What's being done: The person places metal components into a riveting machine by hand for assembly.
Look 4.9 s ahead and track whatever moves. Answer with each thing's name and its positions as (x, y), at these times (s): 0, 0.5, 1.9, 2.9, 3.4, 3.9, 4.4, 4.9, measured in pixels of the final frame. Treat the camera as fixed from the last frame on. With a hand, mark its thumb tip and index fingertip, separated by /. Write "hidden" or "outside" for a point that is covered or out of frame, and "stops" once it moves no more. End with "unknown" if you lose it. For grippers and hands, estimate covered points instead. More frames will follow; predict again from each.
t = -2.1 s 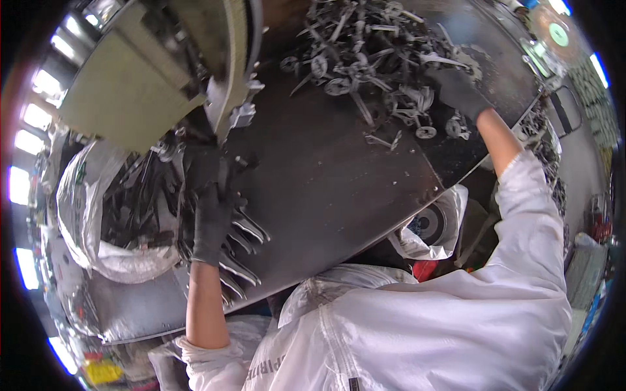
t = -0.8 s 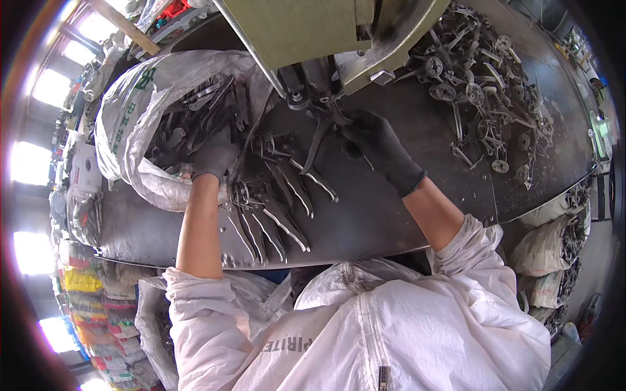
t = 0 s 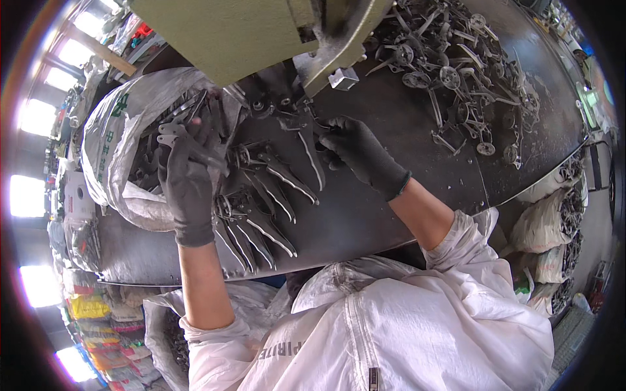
dark metal plier handle: (191, 147) (298, 148) (297, 143) hidden hidden hidden hidden hidden
dark metal plier handle: hidden hidden hidden (323, 138) (269, 143) (286, 136) (281, 147) (290, 147)
metal lever with round disc: hidden hidden hidden hidden (455, 79) (308, 113) (288, 124) (313, 122)
left hand: (199, 146)/(194, 130) (306, 147)/(306, 138) (206, 124)/(200, 119) (325, 157)/(316, 124) (277, 159)/(269, 151) (279, 133)/(282, 125) (276, 159)/(281, 152) (194, 186)/(192, 175)
right hand: (323, 138)/(320, 135) (380, 120)/(367, 101) (323, 127)/(317, 119) (311, 150)/(304, 137) (468, 84)/(463, 66) (312, 114)/(306, 109) (296, 138)/(292, 131) (312, 121)/(307, 122)

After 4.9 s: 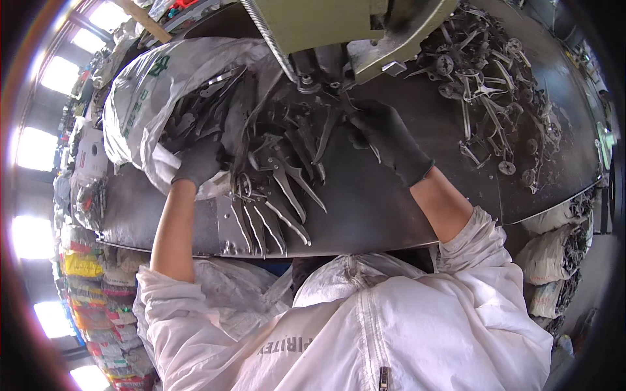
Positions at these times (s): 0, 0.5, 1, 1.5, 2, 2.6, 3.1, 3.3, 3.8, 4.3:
dark metal plier handle: (326, 132) (336, 139) (340, 142) hidden hidden hidden hidden hidden hidden hidden
dark metal plier handle: hidden hidden hidden (274, 137) (285, 111) (326, 118) (327, 136) (327, 132) (341, 143) hidden
metal lever with round disc: hidden hidden hidden hidden (486, 83) (353, 103) (355, 110) (355, 111) (354, 116) hidden
dark metal plier handle: hidden hidden hidden hidden hidden hidden hidden hidden (187, 131) (354, 120)
left hand: (219, 156)/(220, 145) (213, 137)/(219, 131) (202, 143)/(193, 124) (271, 143)/(274, 137) (285, 122)/(291, 112) (318, 131)/(326, 114) (311, 113)/(306, 112) (219, 118)/(206, 117) (200, 152)/(197, 138) (340, 130)/(335, 114)
right hand: (352, 111)/(346, 111) (356, 116)/(354, 119) (353, 125)/(349, 131) (492, 95)/(487, 77) (491, 89)/(489, 71) (358, 107)/(354, 98) (358, 117)/(354, 108) (358, 117)/(355, 111) (357, 128)/(351, 123) (352, 124)/(346, 119)

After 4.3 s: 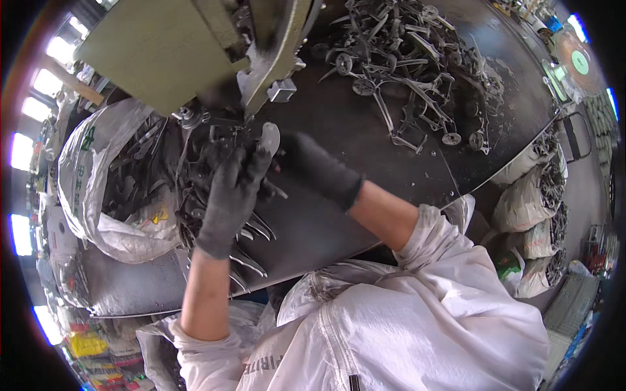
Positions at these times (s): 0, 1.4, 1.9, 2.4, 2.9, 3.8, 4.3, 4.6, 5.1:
dark metal plier handle: (266, 147) (252, 157) (251, 163) (267, 171) hidden hidden hidden hidden hidden
dark metal plier handle: hidden hidden hidden (138, 188) (245, 161) (255, 146) (255, 159) (253, 166) (268, 173)
metal lever with round disc: hidden hidden hidden hidden hidden (268, 126) (275, 133) (268, 134) (275, 143)
left hand: (254, 163)/(247, 147) (247, 156)/(253, 145) (157, 169)/(141, 159) (154, 195)/(141, 182) (250, 162)/(244, 149) (247, 148)/(256, 138) (195, 149)/(189, 140) (159, 199)/(157, 188) (140, 195)/(149, 188)
right hand: (265, 151)/(259, 148) (270, 148)/(264, 135) (273, 142)/(270, 136) (280, 151)/(278, 145) (318, 122)/(327, 95) (272, 138)/(267, 131) (278, 141)/(273, 136) (274, 140)/(266, 136) (279, 152)/(274, 144)

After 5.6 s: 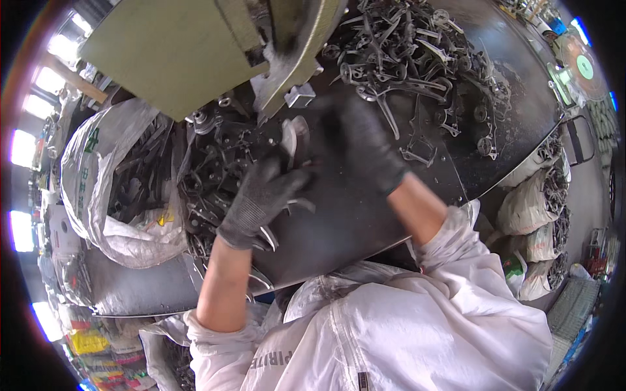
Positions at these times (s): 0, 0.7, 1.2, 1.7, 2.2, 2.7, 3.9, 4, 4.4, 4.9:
dark metal plier handle: (294, 145) (245, 150) (248, 146) (259, 154) (263, 164) (279, 170) hidden hidden hidden hidden
metal lever with round disc: hidden (339, 94) (294, 119) (276, 134) (280, 133) (288, 141) hidden hidden hidden hidden
dark metal plier handle: hidden hidden hidden hidden hidden (159, 178) (253, 146) (254, 145) (259, 150) (269, 163)
metal lever with round disc: hidden hidden (372, 105) (372, 105) (372, 105) (372, 105) (284, 120) (286, 117) (276, 130) (286, 134)
left hand: (294, 179)/(295, 164) (252, 161)/(258, 156) (244, 150)/(256, 149) (259, 158)/(261, 147) (150, 203)/(147, 183) (166, 181)/(155, 170) (253, 148)/(261, 146) (253, 147)/(261, 145) (253, 154)/(255, 139) (166, 159)/(160, 149)
right hand: (330, 124)/(324, 111) (350, 114)/(339, 107) (301, 123)/(294, 118) (284, 145)/(278, 134) (283, 137)/(282, 132) (295, 153)/(290, 143) (290, 125)/(281, 117) (295, 122)/(287, 114) (277, 139)/(273, 131) (293, 141)/(287, 133)

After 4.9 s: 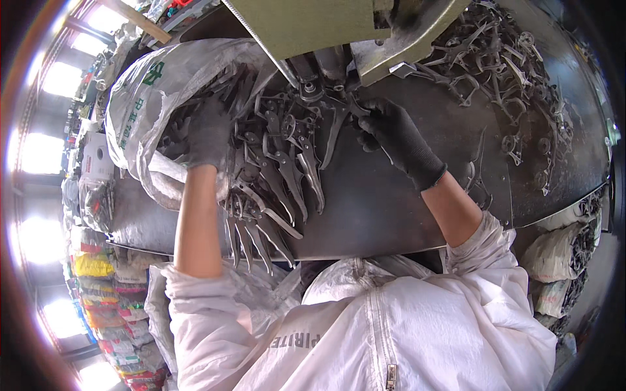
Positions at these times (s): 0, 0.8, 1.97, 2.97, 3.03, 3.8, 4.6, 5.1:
dark metal plier handle: hidden (210, 136) (329, 125) (337, 140) (344, 140) (337, 147) hidden hidden
metal lever with round disc: hidden hidden (352, 100) (354, 106) (357, 110) (355, 116) hidden hidden
dark metal plier handle: hidden hidden hidden hidden hidden (223, 136) (320, 131) (315, 114)
left hand: (222, 107)/(217, 97) (210, 150)/(199, 128) (328, 114)/(339, 116) (195, 88)/(190, 77) (196, 93)/(191, 84) (235, 158)/(242, 149) (317, 147)/(317, 139) (314, 122)/(319, 125)
right hand: (362, 118)/(357, 109) (359, 129)/(354, 124) (352, 105)/(349, 102) (354, 115)/(351, 115) (357, 118)/(354, 119) (359, 124)/(355, 116) (421, 67)/(422, 61) (445, 77)/(447, 63)

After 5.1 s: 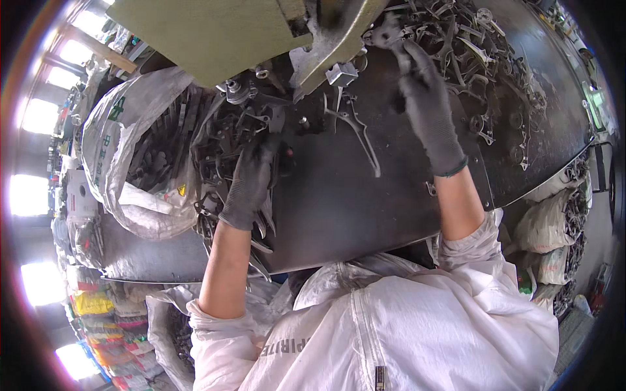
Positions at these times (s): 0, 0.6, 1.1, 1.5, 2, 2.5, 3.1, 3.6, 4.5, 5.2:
dark metal plier handle: (276, 127) (283, 129) (290, 124) (291, 134) (291, 141) (291, 139) hidden hidden hidden hidden
metal lever with round disc: (396, 47) (329, 99) (311, 109) (311, 119) (312, 116) (313, 114) hidden hidden hidden hidden
bunch of assembled metal pliers: (227, 176) (227, 176) (227, 176) (227, 176) (227, 176) (227, 176) (212, 206) (209, 180) (236, 238) (191, 390)
left hand: (275, 135)/(282, 137) (280, 137)/(290, 138) (284, 131)/(290, 125) (287, 143)/(289, 133) (174, 242)/(169, 228) (201, 267)/(198, 259) (245, 215)/(244, 206) (231, 182)/(217, 169) (261, 262)/(258, 220) (224, 341)/(225, 330)
right hand: (402, 69)/(403, 55) (338, 97)/(335, 89) (315, 113)/(309, 106) (315, 129)/(312, 121) (313, 122)/(310, 119) (313, 118)/(314, 116) (240, 173)/(261, 108) (244, 140)/(248, 123) (276, 203)/(265, 191) (194, 342)/(188, 330)

